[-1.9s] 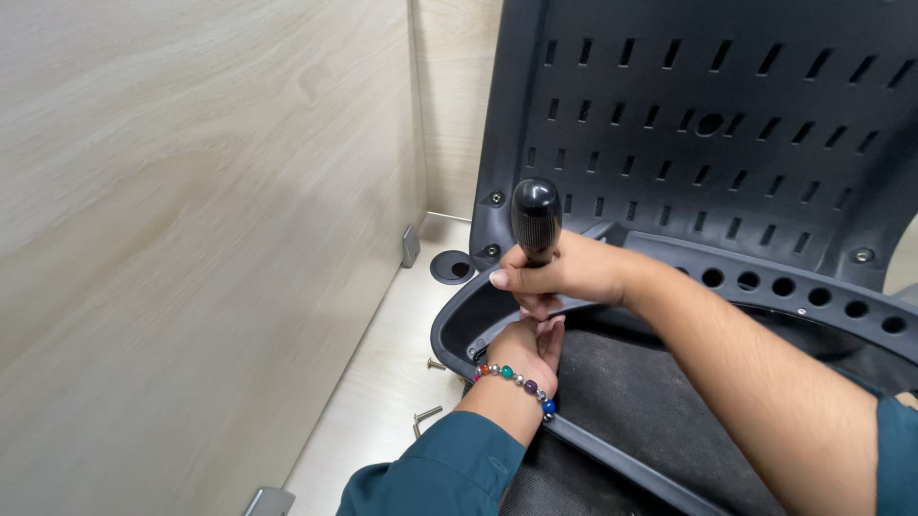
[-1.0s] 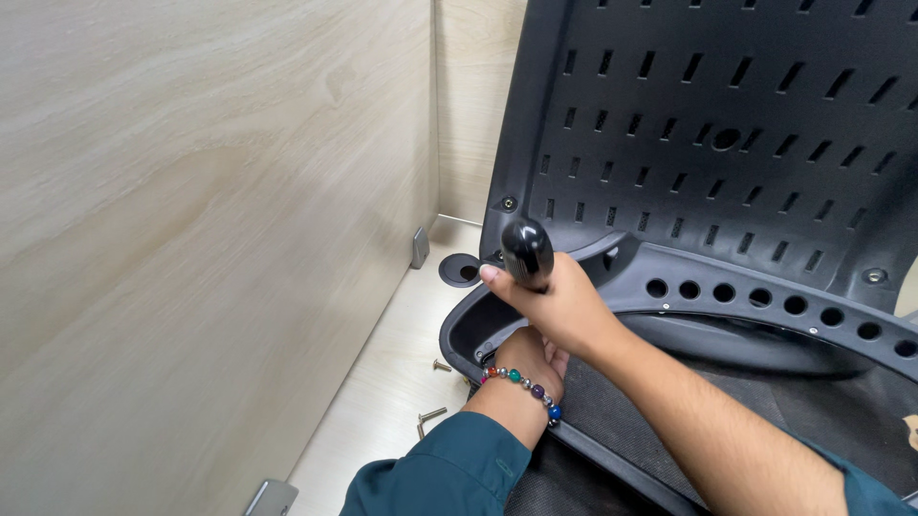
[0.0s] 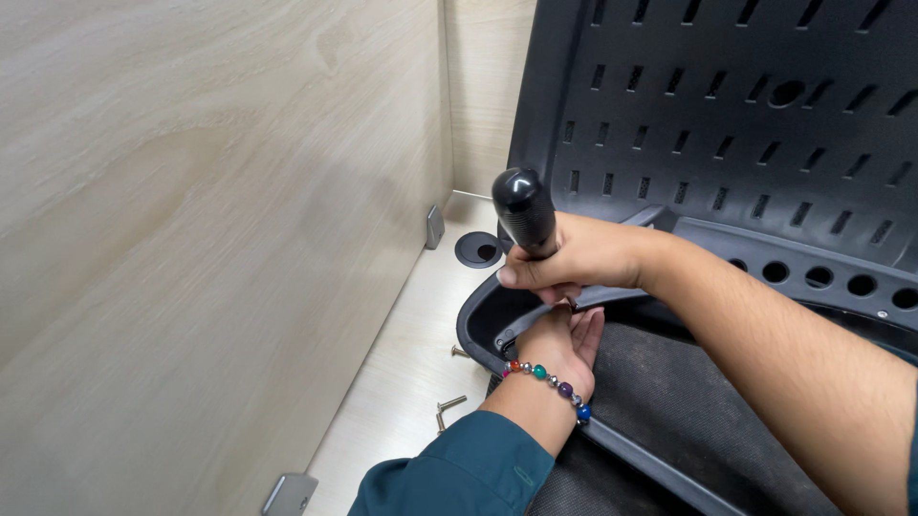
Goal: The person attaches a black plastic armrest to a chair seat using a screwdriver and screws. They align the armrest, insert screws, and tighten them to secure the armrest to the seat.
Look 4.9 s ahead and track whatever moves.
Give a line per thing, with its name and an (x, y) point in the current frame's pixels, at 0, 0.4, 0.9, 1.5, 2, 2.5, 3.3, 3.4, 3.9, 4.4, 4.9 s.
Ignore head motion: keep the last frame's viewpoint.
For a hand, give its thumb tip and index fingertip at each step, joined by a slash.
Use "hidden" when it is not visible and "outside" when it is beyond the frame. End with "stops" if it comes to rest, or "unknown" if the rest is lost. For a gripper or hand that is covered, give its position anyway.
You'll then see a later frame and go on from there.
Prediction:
black-handled screwdriver: (531, 225) (498, 279) (550, 234) (889, 308) (819, 295) (799, 269) (710, 211) (691, 229) (738, 198) (672, 213) (639, 222)
black plastic armrest: (732, 272) (733, 277) (738, 278) (745, 286) (839, 298) (842, 298) (810, 289) (811, 284) (812, 280) (795, 280) (793, 279)
left hand: (556, 296)/(576, 301) (546, 305)/(563, 302) (566, 309)/(577, 306) (575, 302)/(573, 307) (590, 303)/(590, 305) (576, 293)/(593, 301) (573, 300)/(586, 304) (575, 298)/(587, 301) (560, 298)/(590, 302) stops
right hand: (497, 284)/(534, 294) (485, 307)/(515, 315) (511, 248)/(533, 283) (798, 260)/(787, 324) (754, 267)/(751, 331) (750, 277)/(728, 284) (668, 219)/(667, 212) (643, 234)/(650, 224) (690, 209)/(698, 197) (629, 230)/(634, 214) (599, 243)/(606, 225)

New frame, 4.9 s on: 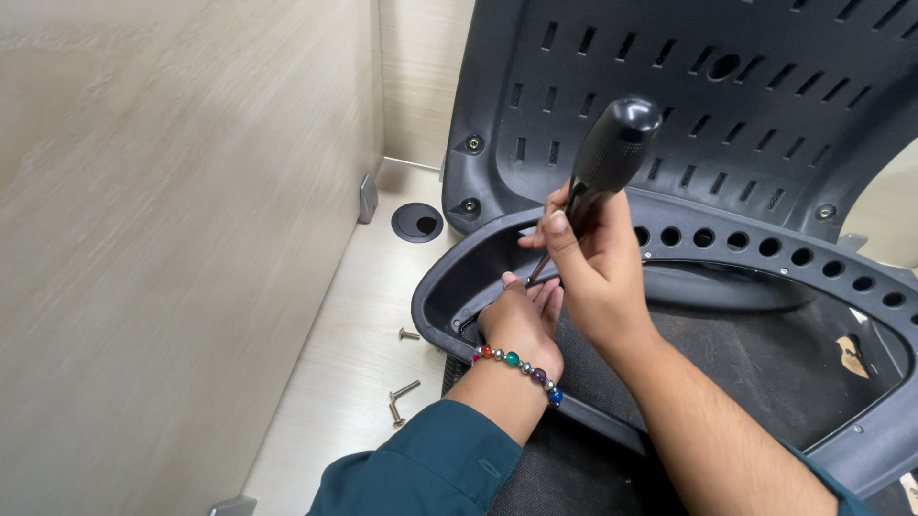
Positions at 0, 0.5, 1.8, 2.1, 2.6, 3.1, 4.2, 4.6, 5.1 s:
black-handled screwdriver: (590, 193) (631, 190) (658, 219) outside outside outside outside (879, 366) (839, 381)
black plastic armrest: (713, 249) (727, 250) (754, 253) (711, 252) (787, 282) (812, 268) (743, 233) (683, 227) (725, 240)
left hand: (506, 274)/(537, 279) (505, 274)/(534, 281) (503, 273)/(525, 275) (517, 280)/(552, 280) (811, 420)/(739, 388) outside/(813, 427) (731, 458)/(673, 379) (674, 513)/(613, 434) (647, 446)/(600, 425)
right hand: (551, 215)/(556, 197) (575, 219)/(589, 201) (592, 238)/(617, 229) (845, 315)/(832, 313) outside outside (889, 342)/(910, 363) (888, 326)/(843, 347) (811, 363)/(843, 363)

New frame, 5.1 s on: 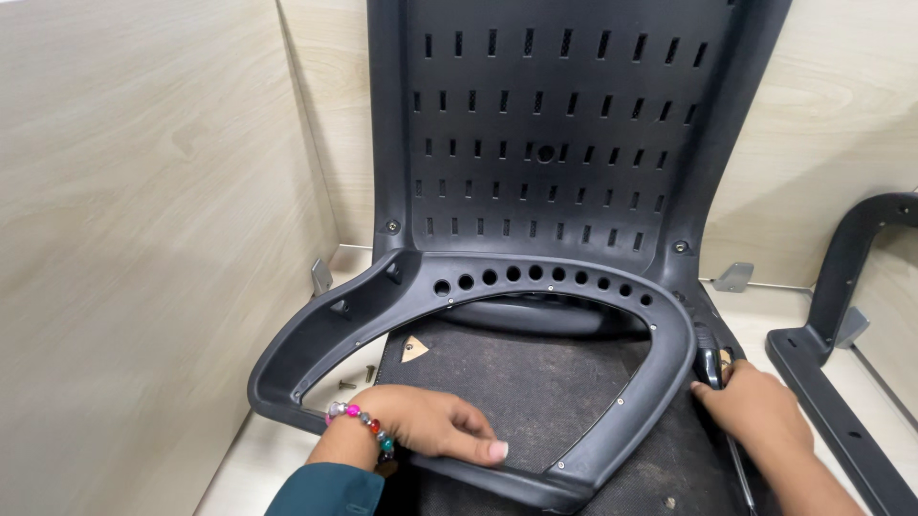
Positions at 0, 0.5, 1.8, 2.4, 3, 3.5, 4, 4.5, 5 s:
black-handled screwdriver: (720, 401) (707, 430) stops
black plastic armrest: (511, 282) (527, 277) (527, 277) (527, 277) (495, 311) (448, 332) (459, 282) (462, 260) (392, 274)
black slotted chair backrest: (545, 153) (542, 151) (591, 150) (589, 141) (584, 161) stops
left hand: (501, 456)/(489, 452) (403, 190)/(367, 178) (436, 197)/(395, 178) (443, 218)/(396, 177) (463, 371)/(446, 348) (360, 398)/(360, 427) (333, 385)/(352, 418) (343, 371)/(344, 375) (273, 377)/(202, 337)
right hand: (694, 387)/(726, 386) (669, 231)/(705, 237) (697, 228)/(731, 209) (688, 247)/(702, 239) (595, 347)/(623, 322) (635, 338)/(638, 364) (728, 313)/(714, 322) (706, 293)/(682, 274) (693, 333)/(693, 285)

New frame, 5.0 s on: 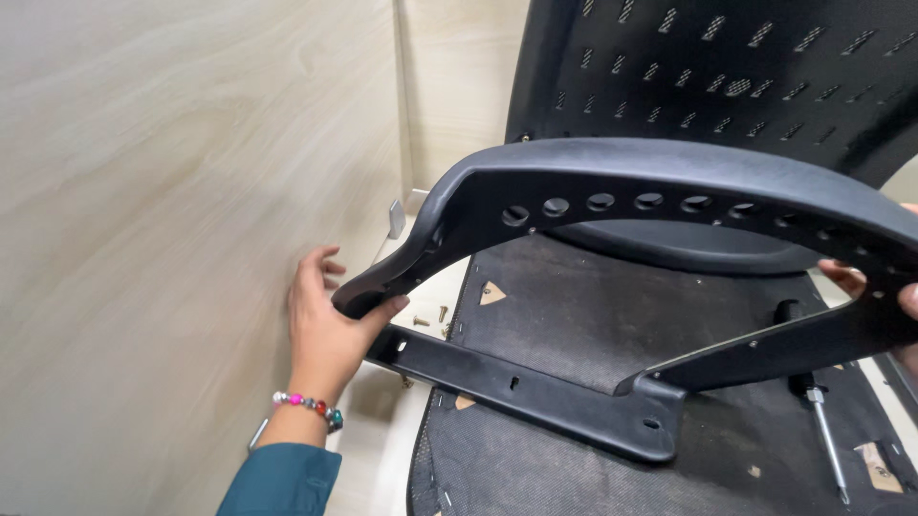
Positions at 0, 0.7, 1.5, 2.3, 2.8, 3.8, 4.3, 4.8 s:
black plastic armrest: (631, 198) (594, 182) (432, 147) (402, 186) (392, 199) (391, 193) (381, 193) (382, 203)
left hand: (396, 300)/(331, 254) (370, 316)/(358, 306) (328, 396)/(293, 369) (381, 441)/(323, 412) (409, 467)/(337, 415) (346, 364)/(407, 377) (343, 341)/(412, 352) (356, 357)/(414, 363)
right hand: (860, 299)/(860, 245) (663, 318)/(698, 303) (509, 306)/(535, 256) (497, 305)/(517, 247) (491, 306)/(504, 254) (471, 339)/(501, 286) (470, 340)/(497, 285) (471, 356)/(494, 294)

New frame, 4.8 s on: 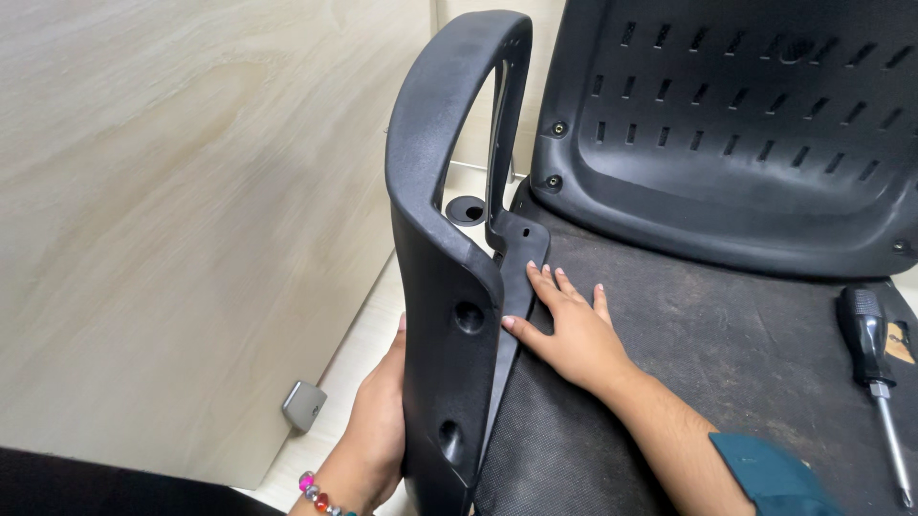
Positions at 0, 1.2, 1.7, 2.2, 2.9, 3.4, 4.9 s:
black plastic armrest: (427, 165) (410, 187) (395, 201) (386, 204) (386, 199) (377, 188) (373, 215)
left hand: (402, 317)/(455, 327) (527, 297)/(521, 254) (522, 300)/(518, 260) (522, 298)/(522, 256) (509, 310)/(513, 266) (463, 336)/(472, 305) (521, 297)/(514, 261)
right hand: (508, 326)/(532, 266) (515, 352)/(540, 287) (518, 356)/(535, 296) (523, 357)/(534, 297) (521, 340)/(530, 293) (541, 338)/(519, 295) (523, 279)/(538, 246)

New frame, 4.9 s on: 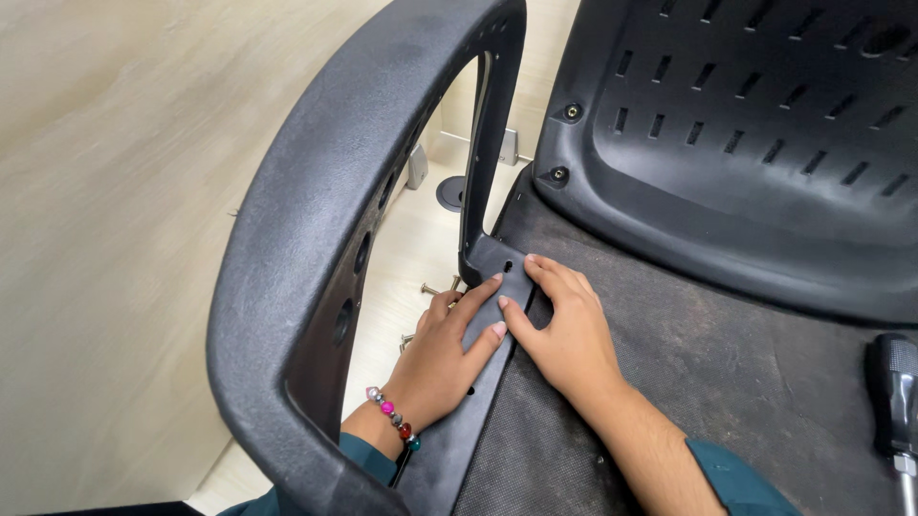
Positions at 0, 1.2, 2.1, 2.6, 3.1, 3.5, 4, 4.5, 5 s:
black plastic armrest: (330, 215) (343, 215) (343, 211) (328, 218) (328, 213) (324, 214) (334, 216) (313, 227) (294, 225)
short metal screw: (429, 290) (429, 290) hidden hidden (510, 264) (511, 265) (512, 264) (507, 262) (409, 303)
left hand: (501, 330)/(499, 280) (402, 290)/(402, 272) (500, 242)/(500, 238) (510, 263)/(521, 258) (489, 267)/(510, 252) (488, 271)/(507, 265) (501, 269)/(504, 268) (505, 250)/(499, 251) (409, 297)/(403, 296)

